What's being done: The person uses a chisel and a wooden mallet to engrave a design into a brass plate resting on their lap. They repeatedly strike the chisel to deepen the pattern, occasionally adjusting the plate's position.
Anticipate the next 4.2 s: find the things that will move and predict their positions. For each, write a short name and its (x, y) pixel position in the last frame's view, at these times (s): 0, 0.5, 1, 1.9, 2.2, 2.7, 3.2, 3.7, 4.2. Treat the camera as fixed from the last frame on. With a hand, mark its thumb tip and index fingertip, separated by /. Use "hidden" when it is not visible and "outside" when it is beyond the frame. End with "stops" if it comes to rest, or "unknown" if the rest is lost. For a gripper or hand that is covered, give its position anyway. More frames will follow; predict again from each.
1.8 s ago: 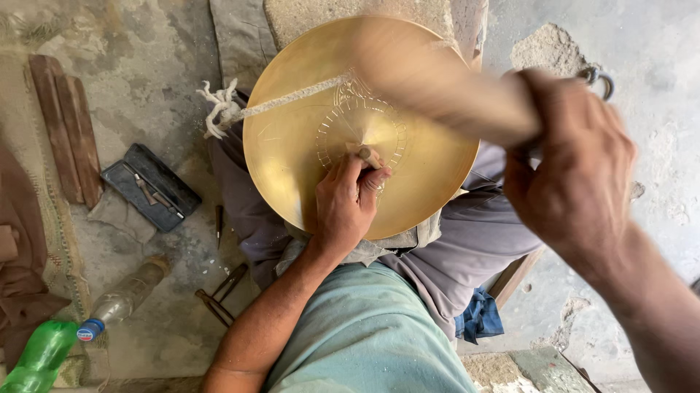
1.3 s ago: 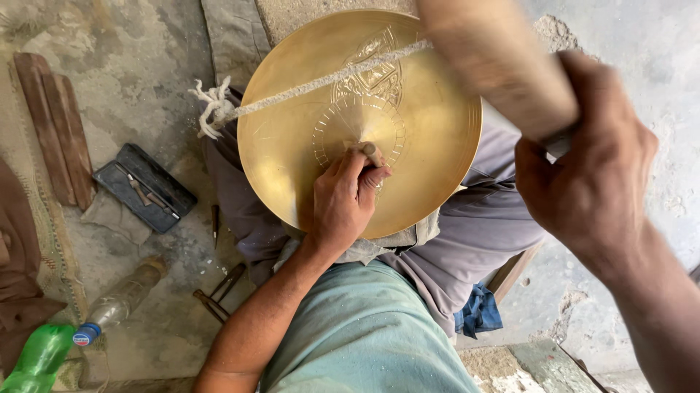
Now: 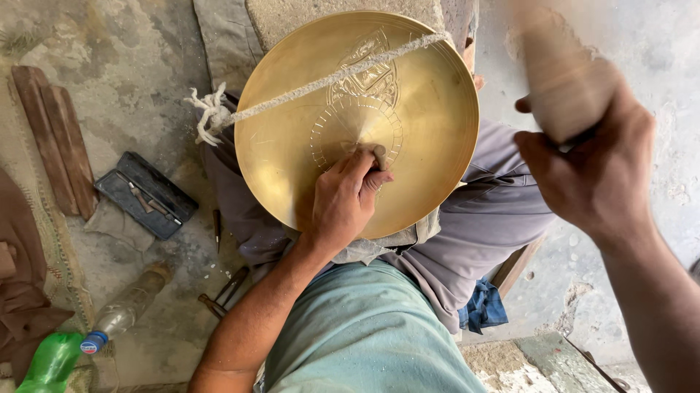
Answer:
wooden mallet: (569, 87) (519, 119) (531, 141) (606, 141) (604, 149) (598, 179) (562, 192) (522, 167) (520, 166)
small engraving chisel: (377, 156) (380, 159) (380, 167) (397, 170) (398, 171) (403, 176) (407, 179) (382, 176) (375, 180)
left hand: (393, 170)/(381, 159) (393, 173)/(381, 160) (396, 179)/(379, 170) (393, 181)/(403, 159) (393, 184)/(402, 163) (392, 185)/(411, 166) (389, 186)/(413, 171) (388, 192)/(383, 171) (385, 186)/(369, 178)
right hand: (527, 131)/(537, 86) (541, 124)/(532, 100) (547, 136)/(531, 111) (539, 183)/(571, 151) (535, 191)/(558, 159) (531, 205)/(566, 182) (518, 215)/(549, 192) (530, 170)/(541, 144) (531, 155)/(521, 141)

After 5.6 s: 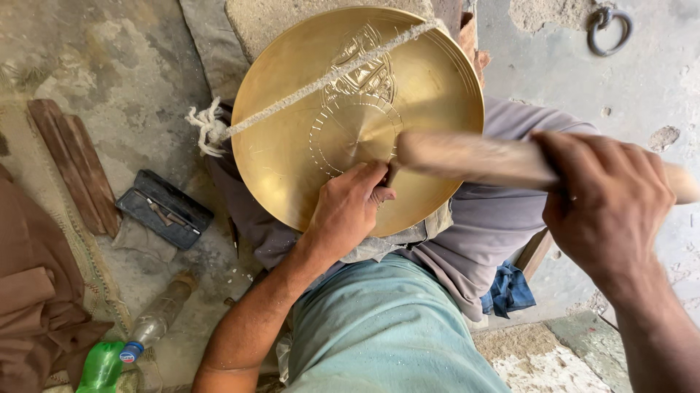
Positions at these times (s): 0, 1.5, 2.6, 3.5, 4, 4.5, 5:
wooden mallet: (530, 164) (597, 192) (509, 156) (579, 129) (514, 166) (494, 188) (511, 182)
small engraving chisel: (390, 176) (401, 184) (380, 180) (380, 180) (381, 183) stops
left hand: (398, 191)/(387, 168) (385, 192)/(400, 180) (385, 198)/(376, 180) (382, 198)/(378, 175) (382, 200)/(378, 180) (380, 202)/(376, 184) (374, 205)/(373, 186)
right hand: (556, 171)/(542, 145) (532, 210)/(567, 198) (521, 183)/(544, 140) (529, 183)/(576, 165) (525, 199)/(546, 166) (511, 216)/(526, 179) (509, 213)/(540, 177)

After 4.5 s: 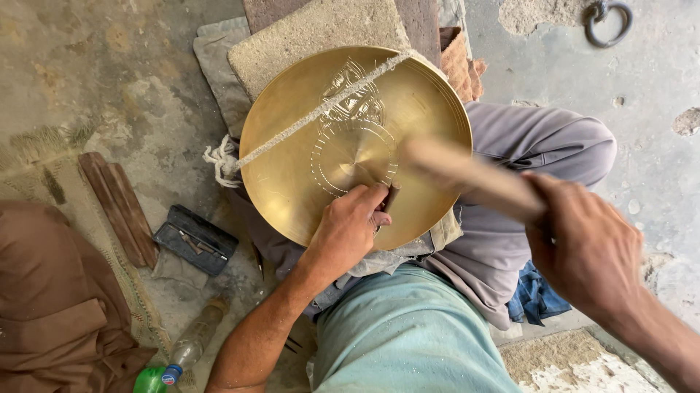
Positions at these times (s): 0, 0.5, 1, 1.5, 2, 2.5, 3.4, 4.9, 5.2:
wooden mallet: (503, 191) (520, 183) (502, 194) (476, 225) (477, 227) (540, 175) (509, 203) (462, 269) (462, 269)
small engraving chisel: (389, 198) (387, 200) (390, 203) (388, 207) (389, 209) (385, 203) (383, 207) (280, 227) (279, 244)
blue cloth: (536, 297) (536, 297) (536, 297) (536, 297) (536, 297) (536, 297) (536, 297) (541, 318) hidden
left hand: (390, 215)/(385, 199) (386, 219)/(382, 201) (387, 218)/(387, 199) (382, 221)/(383, 205) (380, 224)/(385, 208) (383, 220)/(381, 201) (379, 228)/(377, 208) (299, 232)/(290, 223) (299, 250)/(287, 241)
right hand: (525, 218)/(535, 180) (522, 215)/(550, 175) (519, 240)/(543, 220) (511, 260)/(509, 212) (508, 267)/(507, 220) (530, 238)/(570, 191) (515, 241)/(548, 198) (597, 308)/(602, 309) outside

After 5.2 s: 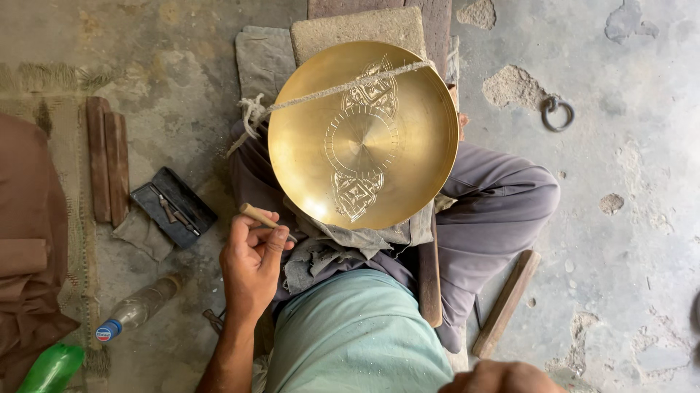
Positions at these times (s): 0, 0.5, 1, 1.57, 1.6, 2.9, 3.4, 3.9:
wooden mallet: (430, 267) (430, 267) (430, 267) (430, 267) (430, 267) (430, 267) (430, 267) (488, 226)
small engraving chisel: (266, 219) (272, 225) (279, 224) (282, 224) (282, 224) (274, 222) (330, 153) (351, 149)
blue cloth: hidden hidden hidden hidden hidden (495, 343) (453, 330) (453, 330)
left hand: (284, 229)/(273, 220) (288, 233)/(278, 223) (296, 232)/(287, 224) (299, 234)/(290, 224) (299, 235)/(290, 224) (291, 227)/(281, 221) (342, 163)/(330, 144) (351, 160)/(350, 138)
right hand: outside (428, 373)/(428, 390) (431, 346)/(424, 370) (464, 289)/(443, 329) (468, 282)/(446, 324) (506, 300)/(510, 310) (476, 272)/(489, 264) (468, 257)/(492, 243)

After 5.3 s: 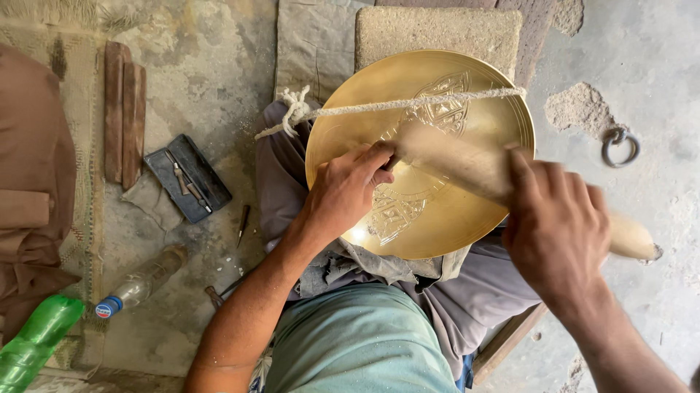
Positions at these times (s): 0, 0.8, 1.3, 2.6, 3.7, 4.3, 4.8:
wooden mallet: (514, 183) (512, 173) (507, 169) (492, 125) (502, 149) (458, 133) (453, 151)
small engraving chisel: (390, 162) (391, 158) (388, 157) (374, 164) (365, 179) (361, 183) (360, 186)
left hand: (390, 174)/(391, 152) (390, 169)/(392, 149) (387, 171)/(387, 151) (381, 175)/(372, 161) (379, 183)/(364, 181) (377, 190)/(361, 181) (376, 193)/(362, 192)
right hand: (527, 188)/(542, 139) (530, 177)/(513, 132) (531, 173)/(543, 126) (515, 144)/(523, 104) (509, 137)/(482, 113) (489, 149)/(465, 115) (491, 164)/(468, 130)

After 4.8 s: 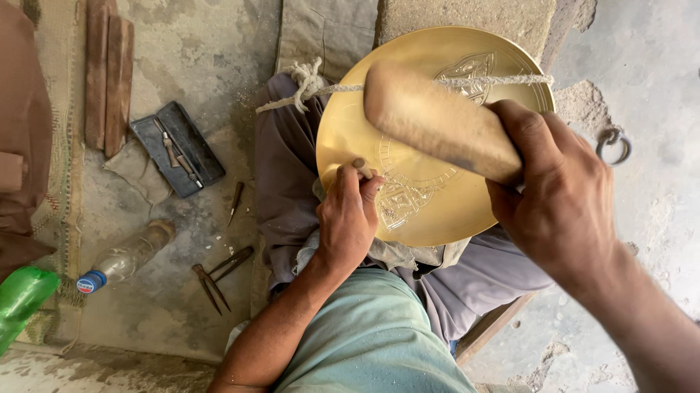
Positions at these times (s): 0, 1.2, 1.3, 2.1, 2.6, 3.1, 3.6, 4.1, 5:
wooden mallet: (476, 139) (524, 123) (522, 163) (525, 124) (514, 126) (518, 124) (504, 152) (502, 168) (486, 143)
small engraving chisel: (363, 169) (378, 164) (378, 169) (379, 172) (376, 170) (374, 176) (377, 178) (374, 176) (374, 173)
left hand: (379, 178)/(364, 176) (385, 179)/(376, 165) (384, 180)/(377, 164) (385, 184)/(380, 169) (386, 184)/(374, 168) (386, 189)/(372, 176) stops
right hand: (503, 155)/(484, 119) (521, 153)/(516, 123) (532, 152)/(522, 131) (508, 165)/(533, 148) (505, 161)/(527, 148) (503, 153)/(530, 135) (520, 165)/(545, 138) (524, 176)/(532, 154) (507, 157)/(513, 126)

